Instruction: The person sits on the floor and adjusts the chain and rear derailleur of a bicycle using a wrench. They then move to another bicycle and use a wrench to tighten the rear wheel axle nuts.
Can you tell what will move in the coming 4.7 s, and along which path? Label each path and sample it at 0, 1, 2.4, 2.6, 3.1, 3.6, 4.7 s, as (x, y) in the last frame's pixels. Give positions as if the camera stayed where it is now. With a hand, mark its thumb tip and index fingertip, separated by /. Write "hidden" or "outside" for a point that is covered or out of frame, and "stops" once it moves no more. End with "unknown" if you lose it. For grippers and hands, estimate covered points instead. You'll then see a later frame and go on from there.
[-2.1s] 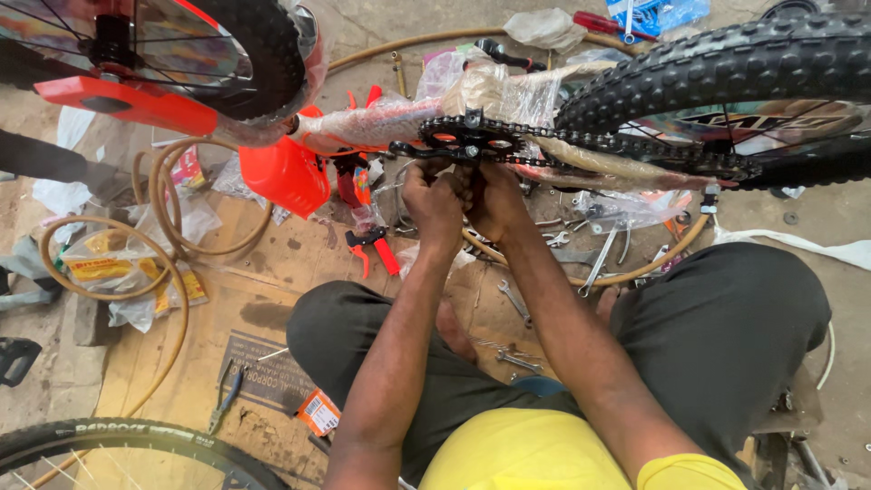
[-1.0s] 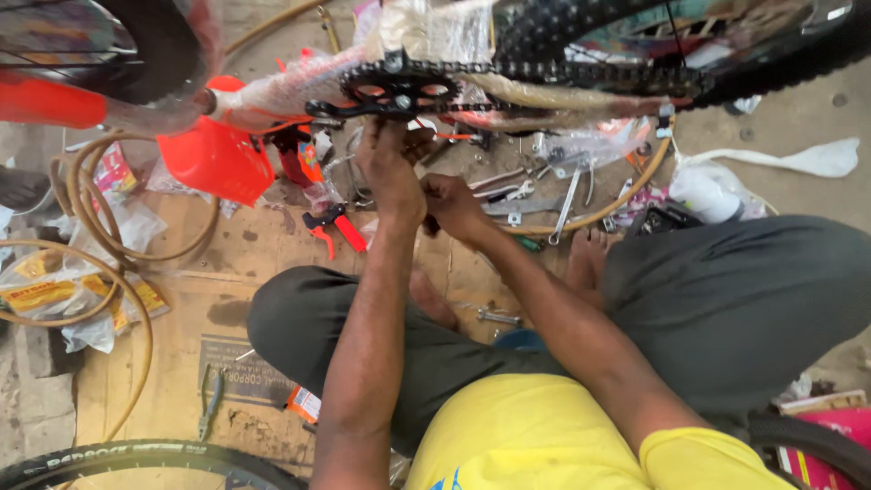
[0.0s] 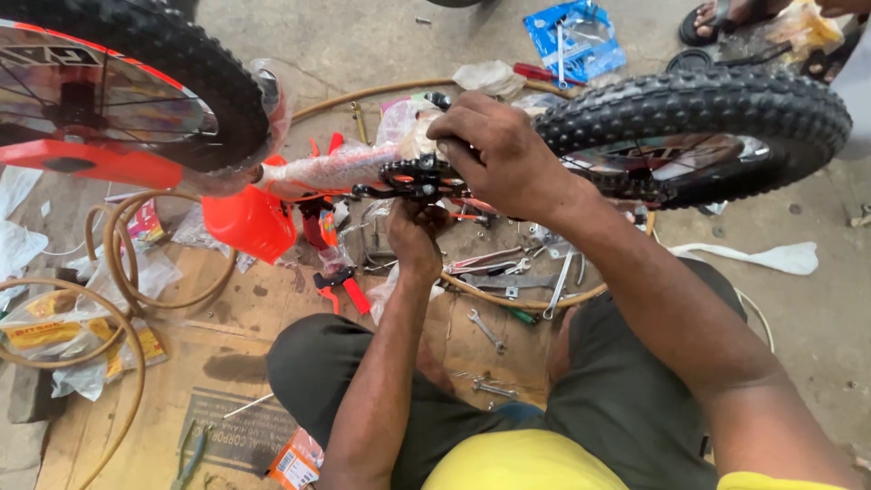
left hand: (406, 198)/(421, 190) (400, 194)/(427, 190) (408, 198)/(428, 190) (407, 199)/(426, 192) (405, 199)/(426, 191) (403, 196)/(423, 188) (361, 195)/(364, 200)
right hand: (447, 146)/(437, 133) (432, 173)/(420, 157) (395, 165)/(440, 147) (408, 155)/(431, 138) (417, 159)/(441, 148) (409, 158)/(427, 138) (524, 246)/(523, 231)

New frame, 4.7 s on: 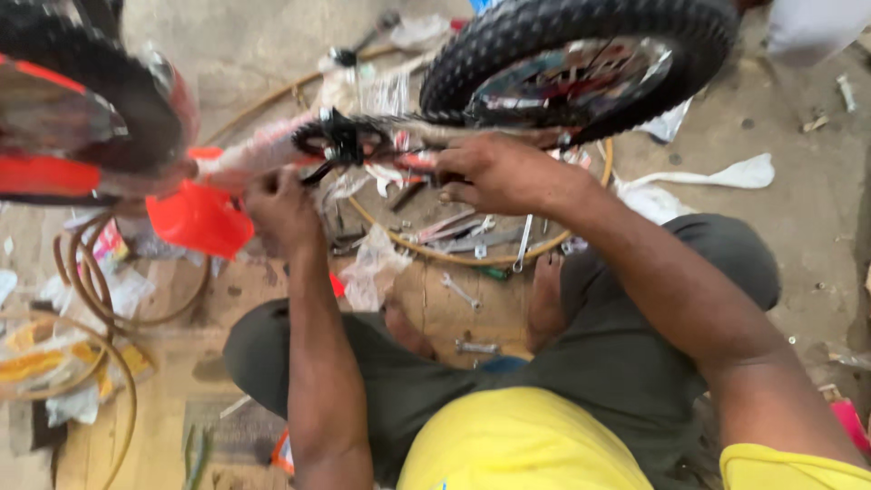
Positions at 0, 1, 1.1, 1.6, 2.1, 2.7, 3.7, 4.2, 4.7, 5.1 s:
silver ring wrench: (524, 242) (524, 242) (524, 242) (520, 215) (459, 213) (464, 196) (447, 200) (453, 208) (472, 219) (476, 212)
green-handled screwdriver: (493, 271) (493, 271) (493, 271) (493, 271) (493, 271) (493, 271) (478, 266) (483, 255) (481, 247) (495, 241)
left hand: (289, 174)/(294, 178) (410, 233)/(409, 216) (421, 241)/(419, 228) (433, 224)/(430, 214) (467, 242)/(469, 244) (466, 238)/(472, 234) (451, 221)/(447, 228) (451, 231)/(449, 237) (483, 266)/(468, 261) (483, 248)/(484, 233)
right hand: (447, 194)/(444, 179) (523, 229)/(504, 221) (532, 230)/(518, 224) (516, 255)/(513, 252) (471, 188)/(474, 198) (472, 216)/(469, 209) (497, 277)/(491, 266) (482, 265)/(478, 252) (495, 238)/(480, 220) (515, 253)/(508, 233)

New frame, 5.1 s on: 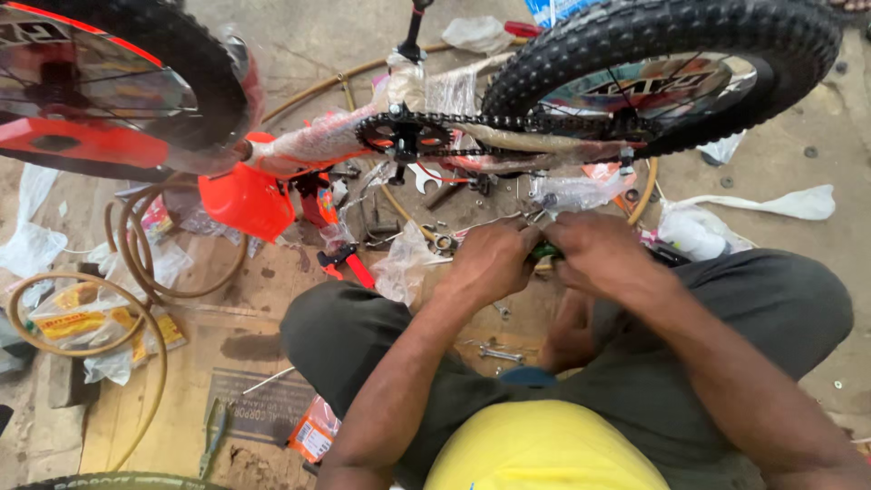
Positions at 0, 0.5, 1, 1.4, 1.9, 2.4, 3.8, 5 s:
green-handled screwdriver: (542, 250) (508, 251) hidden hidden hidden hidden hidden hidden
left hand: (530, 256)/(532, 241) (499, 248)/(492, 237) (480, 277)/(476, 257) (495, 294)/(493, 294) (507, 305)/(495, 292) (478, 377)/(468, 374) unknown
right hand: (560, 264)/(555, 244) (510, 263)/(511, 246) (498, 278)/(501, 267) (505, 295)/(503, 291) (500, 302)/(507, 300) (496, 367)/(501, 358) unknown

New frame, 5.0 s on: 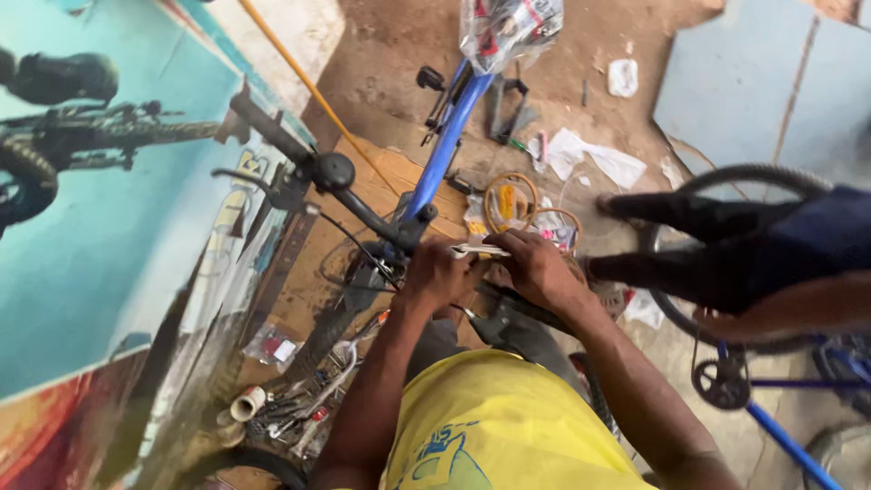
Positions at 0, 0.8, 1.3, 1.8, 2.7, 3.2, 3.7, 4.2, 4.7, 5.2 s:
silver ring wrench: (479, 250) (471, 312) (499, 147) (493, 29) outside outside outside outside outside outside
green-handled screwdriver: hidden hidden (511, 207) (496, 99) (472, 48) outside outside outside outside (498, 33)
blue bicycle with plastic-wrapped saddle: (453, 129) (416, 142) (397, 157) (387, 134) (370, 137) (371, 127) (388, 119) (356, 116) (336, 110) (355, 70)
left hand: (485, 264)/(481, 251) (427, 240)/(418, 241) (365, 263)/(361, 266) (341, 229)/(332, 224) (300, 214)/(286, 202) (307, 239)/(260, 235) (353, 260)/(332, 272) (371, 283)/(365, 294) (329, 287)/(323, 300) (349, 232)/(345, 254)
right hand: (493, 267)/(490, 244) (499, 301)/(485, 288) (489, 171)/(484, 176) (482, 52)/(478, 54) outside outside outside outside outside outside

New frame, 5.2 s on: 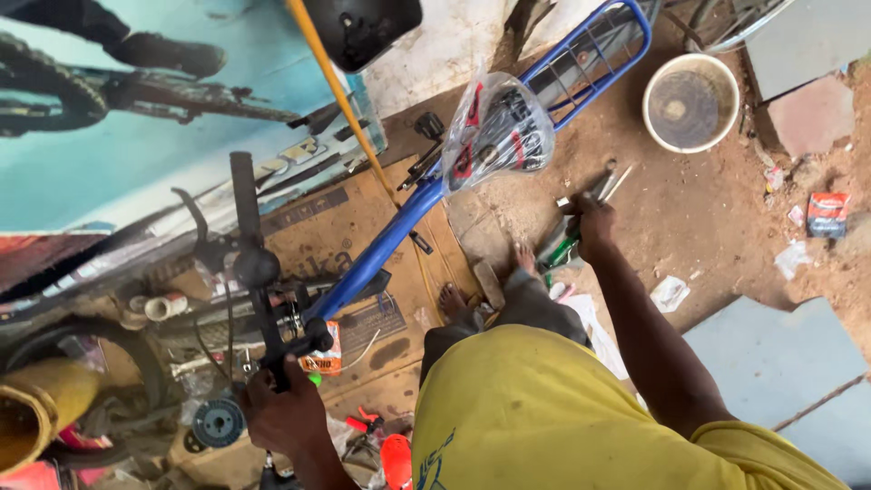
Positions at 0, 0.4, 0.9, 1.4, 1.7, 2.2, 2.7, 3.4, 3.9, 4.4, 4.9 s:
silver ring wrench: (593, 195) (635, 171) (818, 171) (858, 188) outside outside outside outside outside outside outside
green-handled screwdriver: (562, 246) (618, 231) (747, 216) (794, 213) (853, 175) outside outside outside outside outside outside
blue bicycle with plastic-wrapped saddle: (406, 220) (449, 217) (585, 188) (585, 188) (585, 188) hidden hidden hidden hidden hidden hidden
left hand: (287, 357)/(269, 373) (314, 302)/(296, 315) (721, 216)/(710, 193) (802, 225)/(774, 218) (849, 193)/(822, 197) outside outside outside outside outside outside
right hand: (582, 194)/(572, 200) (634, 178)/(627, 171) (803, 183)/(797, 171) (844, 198)/(838, 184) outside outside outside outside outside outside outside

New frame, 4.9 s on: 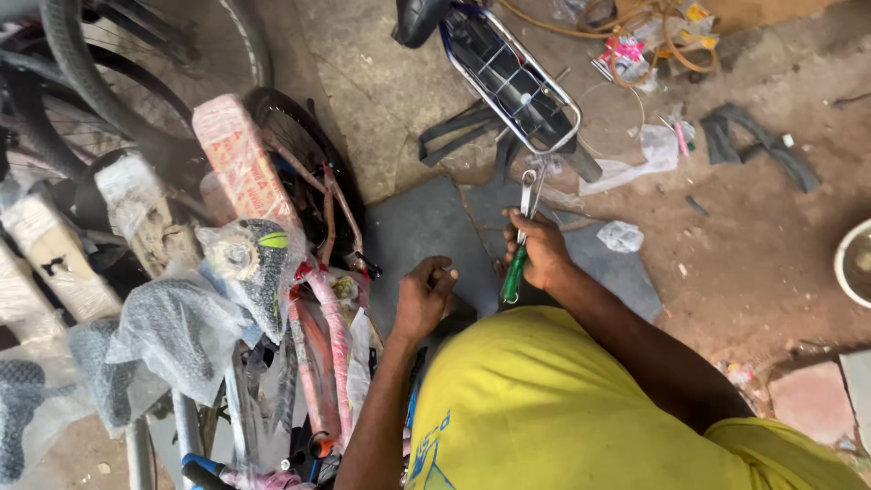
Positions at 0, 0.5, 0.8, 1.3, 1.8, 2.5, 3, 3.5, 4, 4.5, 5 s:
silver ring wrench: (525, 211) (519, 178) (486, 92) (511, 44) (488, 92) (478, 35) (482, 95) (495, 48) (493, 38) (522, 78) (557, 103)
green-handled screwdriver: (514, 271) (501, 230) (470, 145) (479, 89) (439, 124) (431, 72) (443, 107) (463, 84) (471, 83) (496, 113) (522, 122)
left hand: (454, 276)/(449, 266) (438, 233)/(434, 227) (407, 176)/(400, 171) (407, 119)/(404, 112) (383, 86)/(386, 84) (357, 84)/(356, 82) (421, 89)/(425, 95) (455, 96)/(454, 110) (478, 111)/(480, 109) (502, 132)/(501, 132) (525, 140)/(533, 132)
right hand: (515, 214)/(508, 215) (510, 173)/(503, 179) (475, 88)/(469, 97) (503, 37)/(495, 45) (482, 84)/(475, 86) (470, 26)/(462, 34) (492, 79)/(485, 78) (487, 49)/(481, 44) (485, 39)/(472, 39) (501, 85)/(492, 87) (534, 102)/(523, 105)

